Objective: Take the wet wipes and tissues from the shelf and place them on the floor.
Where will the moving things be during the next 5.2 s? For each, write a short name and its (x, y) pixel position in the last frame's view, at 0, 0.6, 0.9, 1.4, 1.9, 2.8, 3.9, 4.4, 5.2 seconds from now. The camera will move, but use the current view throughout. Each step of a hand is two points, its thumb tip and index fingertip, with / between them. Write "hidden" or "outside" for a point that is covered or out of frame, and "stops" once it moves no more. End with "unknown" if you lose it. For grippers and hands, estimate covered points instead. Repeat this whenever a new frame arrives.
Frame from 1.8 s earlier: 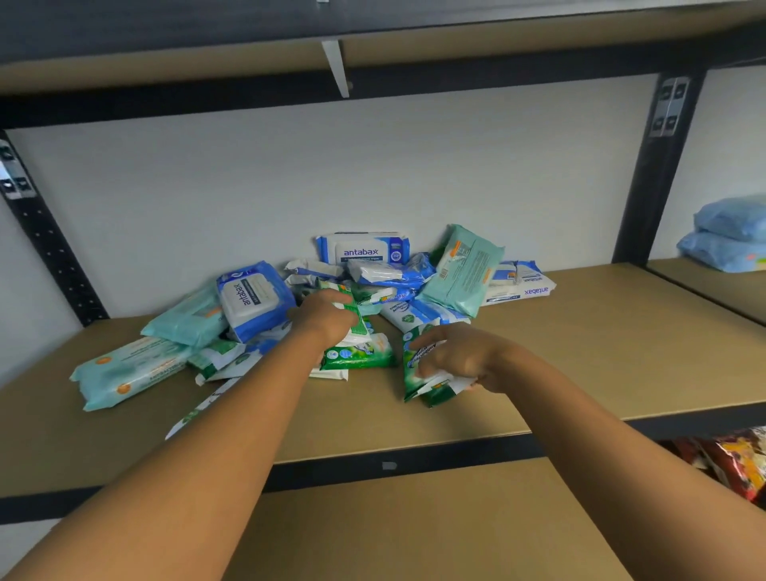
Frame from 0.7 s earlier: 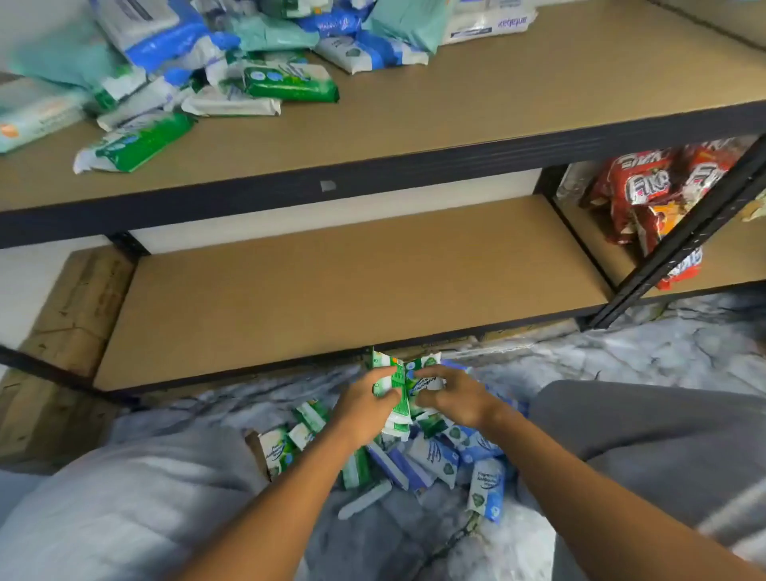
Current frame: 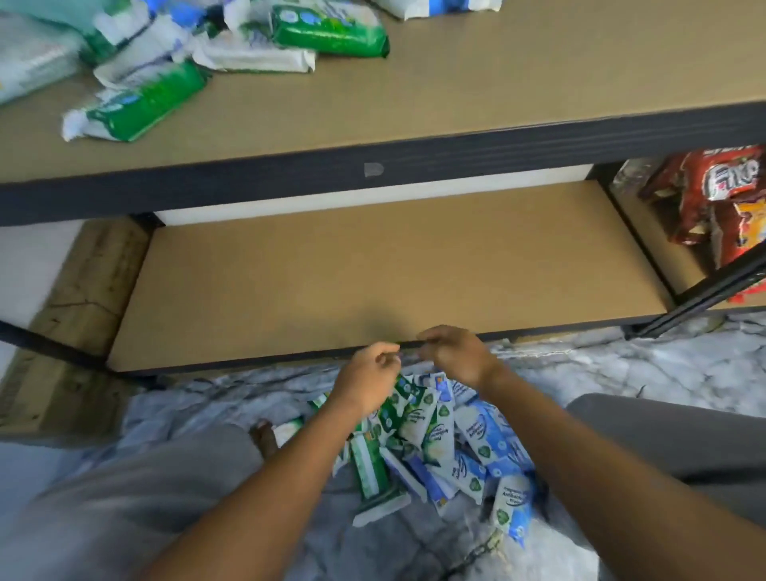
small green wipe pack: (329, 31) (329, 31) (329, 31) (335, 38) (386, 44) (312, 80) (332, 56) (220, 5) (246, 63)
small green and white wipe pack: (138, 103) (138, 103) (138, 103) (138, 103) (138, 103) (167, 104) (151, 99) (116, 43) (123, 94)
left hand: (397, 356)/(401, 347) (226, 32)/outside outside outside outside (114, 64)/(117, 40) (139, 86)/(150, 60) outside (94, 43)/(94, 15)
right hand: (421, 350)/(418, 345) outside outside (345, 22)/(318, 23) (393, 34)/(369, 23) (289, 55)/(281, 38) (294, 35)/(299, 9) outside (189, 32)/outside

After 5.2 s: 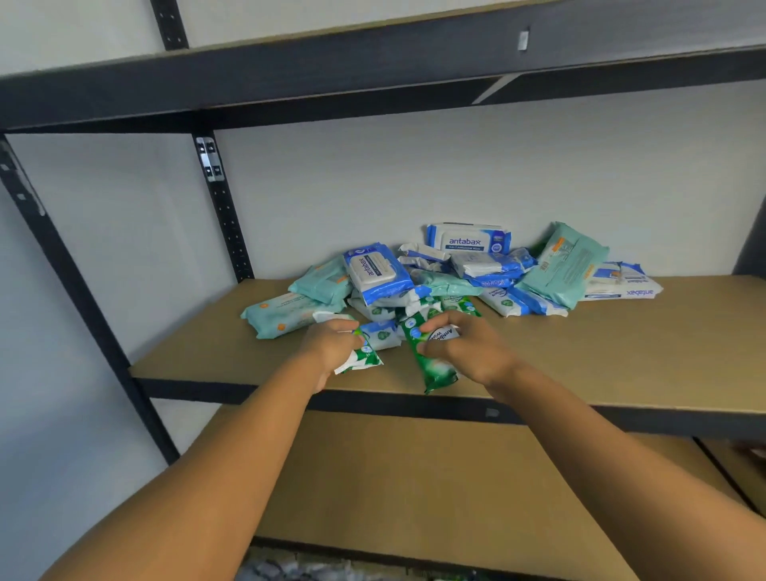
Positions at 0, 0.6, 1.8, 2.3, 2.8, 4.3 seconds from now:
small green wipe pack: (432, 351) (512, 572) hidden hidden hidden hidden
small green and white wipe pack: (352, 345) (432, 545) hidden hidden hidden hidden
small blue and white wipe pack: (381, 335) (381, 335) (381, 335) (381, 335) (385, 337) (514, 306)
small white and green wipe pack: (426, 328) (426, 328) (426, 328) (426, 328) (420, 326) (548, 309)
left hand: (364, 335)/(361, 319) (449, 546)/(447, 517) (455, 497)/(458, 472) (396, 341)/(395, 327) (381, 342)/(381, 340) (515, 304)/(516, 292)
right hand: (419, 346)/(422, 331) (502, 567)/(499, 542) (486, 490)/(478, 481) (456, 336)/(451, 335) (432, 332)/(425, 324) (550, 301)/(545, 300)

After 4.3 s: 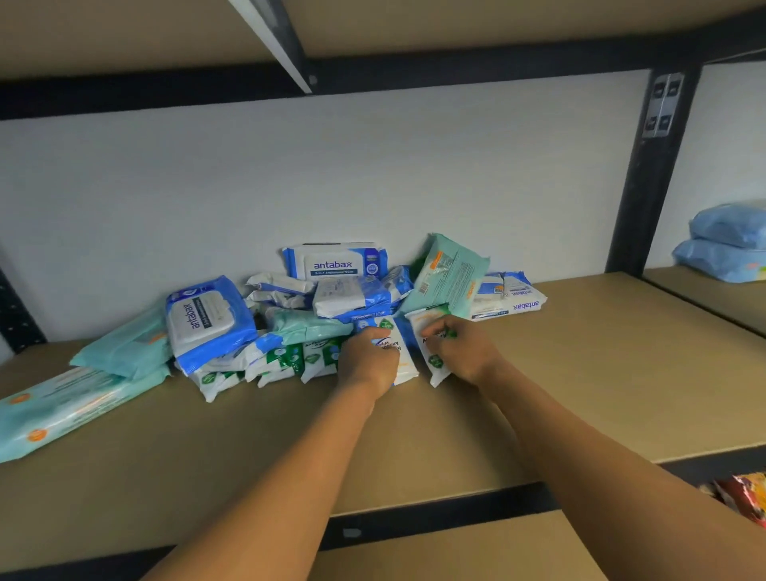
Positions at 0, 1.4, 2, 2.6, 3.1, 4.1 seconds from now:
small blue and white wipe pack: (389, 347) (369, 448) (398, 405) outside outside outside
small white and green wipe pack: (431, 344) (476, 431) (441, 411) outside outside hidden
small blue and white wipe pack: hidden (439, 436) (446, 443) outside hidden hidden
left hand: (390, 344)/(391, 328) (359, 423)/(339, 377) (403, 372)/(400, 338) outside/(322, 551) outside outside
right hand: (430, 335)/(424, 335) (473, 440)/(460, 414) (437, 409)/(434, 391) outside outside outside

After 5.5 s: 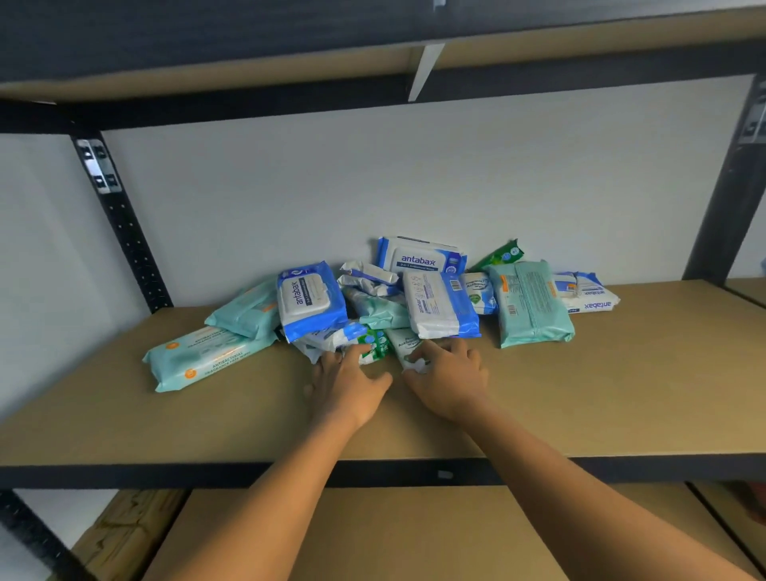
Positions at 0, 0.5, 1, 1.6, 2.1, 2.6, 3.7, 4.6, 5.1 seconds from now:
small green and white wipe pack: (371, 346) (354, 407) (359, 418) (336, 368) (320, 326) (323, 330) (317, 394) (339, 409) outside
small white and green wipe pack: (408, 349) (406, 412) (414, 419) (387, 353) (365, 332) (356, 336) (400, 391) (399, 425) outside
left hand: (387, 370)/(368, 343) (364, 418)/(345, 422) (363, 423)/(371, 406) (337, 373)/(348, 362) (316, 348)/(333, 341) (317, 342)/(337, 333) (321, 388)/(325, 371) (364, 428)/(359, 392) outside
right hand: (405, 368)/(410, 355) (411, 412)/(415, 401) (421, 425)/(408, 418) (382, 365)/(379, 352) (359, 346)/(350, 337) (348, 348)/(345, 345) (395, 389)/(390, 379) (387, 433)/(389, 416) outside

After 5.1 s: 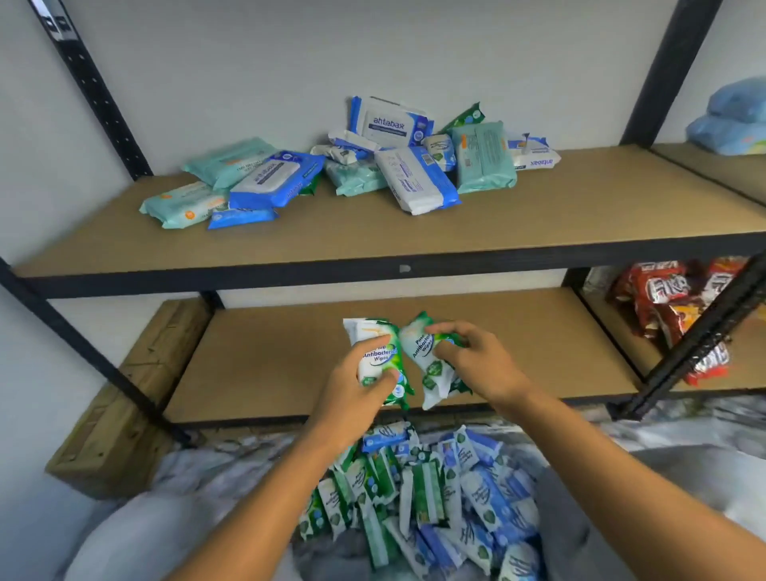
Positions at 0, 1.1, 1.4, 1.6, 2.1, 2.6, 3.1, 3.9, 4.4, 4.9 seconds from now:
small green and white wipe pack: (378, 361) (474, 425) hidden hidden hidden hidden hidden hidden hidden hidden
small white and green wipe pack: (432, 359) (513, 427) hidden hidden hidden hidden hidden hidden hidden hidden
small blue and white wipe pack: (335, 153) (335, 153) (335, 153) (335, 153) (335, 153) (335, 153) (333, 149) (350, 191) (347, 218) (332, 223)
small blue and white wipe pack: (354, 140) (354, 140) (354, 140) (354, 140) (354, 140) (354, 140) (351, 137) (379, 171) (375, 199) (372, 206)
large white and blue Antabax pack: (416, 180) (416, 180) (416, 180) (416, 180) (416, 180) (416, 180) (416, 180) (454, 216) (445, 194) (437, 206)
left hand: (396, 370)/(395, 339) (481, 439)/(481, 422) (460, 389)/(464, 369) (436, 330)/(445, 305) (375, 223)/(381, 197) (321, 195)/(321, 181) (342, 153)/(346, 137) (349, 176)/(348, 186) (341, 207)/(353, 205) (335, 214)/(340, 204)
right hand: (438, 348)/(425, 335) (502, 425)/(496, 423) (489, 369)/(482, 360) (472, 309)/(466, 297) (429, 198)/(424, 188) (343, 162)/(343, 159) (363, 152)/(359, 149) (386, 179)/(399, 185) (381, 212)/(374, 209) (367, 211)/(379, 211)

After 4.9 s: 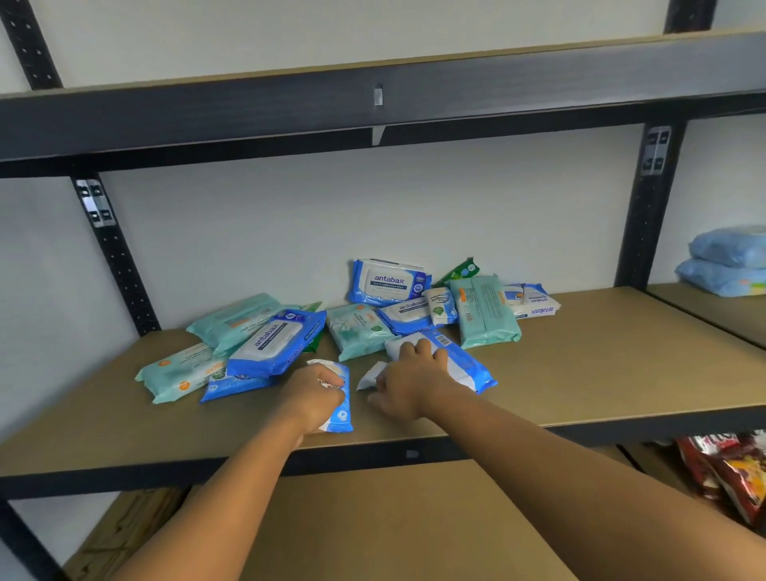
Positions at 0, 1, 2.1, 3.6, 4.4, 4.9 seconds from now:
small blue and white wipe pack: (334, 397) (407, 349) (445, 310) (395, 559) outside hidden
small blue and white wipe pack: (376, 376) (531, 386) (521, 299) outside outside hidden
left hand: (337, 392)/(342, 381) (411, 348)/(423, 331) (452, 305)/(463, 305) (402, 562)/(412, 526) outside outside/(365, 566)
right hand: (371, 391)/(384, 383) (521, 378)/(503, 382) (507, 292)/(511, 289) outside/(474, 567) outside outside/(386, 580)

